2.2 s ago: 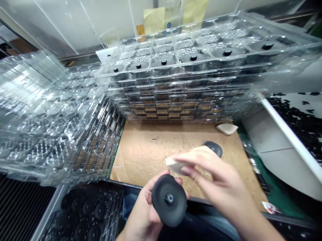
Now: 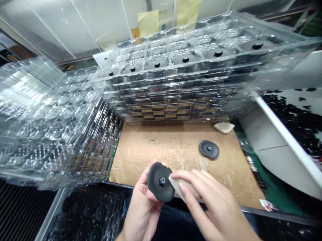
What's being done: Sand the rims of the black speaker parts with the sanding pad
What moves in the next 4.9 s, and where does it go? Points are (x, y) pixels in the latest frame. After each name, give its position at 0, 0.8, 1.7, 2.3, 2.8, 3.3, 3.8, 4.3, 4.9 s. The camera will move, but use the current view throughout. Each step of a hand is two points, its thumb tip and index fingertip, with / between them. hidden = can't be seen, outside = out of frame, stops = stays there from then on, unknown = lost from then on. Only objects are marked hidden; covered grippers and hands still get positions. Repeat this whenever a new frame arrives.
black oval speaker part: (162, 181) (155, 177) (165, 191) (158, 198) (166, 198) (165, 191) (157, 177) (166, 184) (172, 200)
white triangular sanding pad: (182, 187) (180, 183) (181, 200) (191, 171) (167, 203) (166, 187) (190, 186) (159, 187) (173, 181)
left hand: (153, 185)/(154, 164) (149, 180)/(150, 162) (154, 193)/(159, 168) (147, 210)/(158, 171) (161, 202)/(162, 172) (161, 187)/(158, 168) (147, 179)/(150, 160) (158, 186)/(160, 166) (162, 205)/(165, 175)
right hand: (182, 194)/(170, 186) (183, 179)/(178, 176) (191, 203)/(172, 194) (193, 172)/(183, 164) (198, 210)/(176, 198) (190, 192)/(169, 181) (183, 182)/(175, 178) (178, 193)/(162, 177) (192, 201)/(171, 188)

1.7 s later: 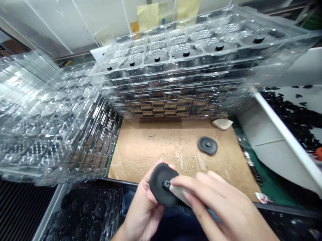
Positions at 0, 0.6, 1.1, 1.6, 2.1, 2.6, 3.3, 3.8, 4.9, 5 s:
black oval speaker part: (166, 185) (158, 191) (167, 191) (165, 186) (157, 172) (166, 179) (172, 194) (169, 194) (167, 208) (167, 209)
white triangular sanding pad: (181, 193) (191, 165) (168, 195) (167, 181) (189, 181) (160, 180) (174, 175) (166, 165) (153, 186) (147, 196)
left hand: (155, 186)/(159, 163) (149, 203)/(158, 165) (162, 195)/(163, 167) (162, 182)/(158, 163) (147, 174)/(150, 157) (158, 181)/(160, 161) (163, 198)/(165, 170) (161, 189)/(169, 171) unknown
right hand: (192, 196)/(172, 187) (193, 167)/(183, 159) (199, 202)/(177, 190) (190, 185)/(170, 175) (183, 177)/(175, 173) (178, 186)/(163, 171) (192, 194)/(172, 182) (182, 176)/(166, 173) (172, 197)/(153, 195) (174, 195)/(154, 194)

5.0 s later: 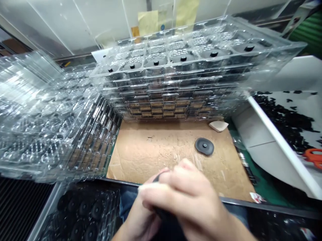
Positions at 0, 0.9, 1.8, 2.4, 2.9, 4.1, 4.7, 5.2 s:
black oval speaker part: (164, 205) (155, 193) (154, 192) (160, 202) (162, 176) (177, 222) (166, 188) (151, 180)
white triangular sanding pad: (145, 190) (147, 177) (185, 191) (145, 183) (194, 195) (166, 187) (174, 183) (171, 163)
left hand: (159, 192)/(162, 167) (153, 187)/(155, 168) (138, 197)/(153, 170) (156, 189)/(162, 174) (153, 176)/(157, 162) (177, 205)/(183, 196) (167, 201)/(155, 167) (135, 176)/(151, 162)
right hand: (170, 189)/(152, 189) (160, 190)/(145, 181) (186, 185)/(179, 181) (169, 185)/(155, 179) (196, 187)/(187, 180) (181, 187)/(167, 183) (181, 186)/(170, 172) (174, 162)/(170, 156)

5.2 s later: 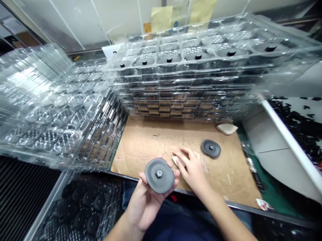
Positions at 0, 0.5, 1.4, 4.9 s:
black oval speaker part: (159, 175) (175, 193) (169, 187) (252, 40)
left hand: (144, 170)/(160, 159) (184, 222)/(156, 167) (177, 209)/(166, 154) unknown
right hand: (180, 161)/(176, 154) (190, 178)/(185, 172) (178, 201)/(173, 191) unknown

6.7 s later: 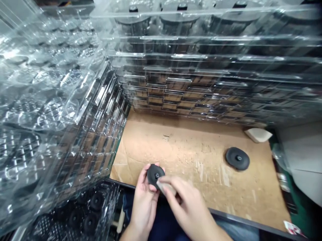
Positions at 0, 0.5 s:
white triangular sanding pad: (166, 187) (162, 175)
right hand: (168, 180)/(160, 178) (161, 173)/(153, 173)

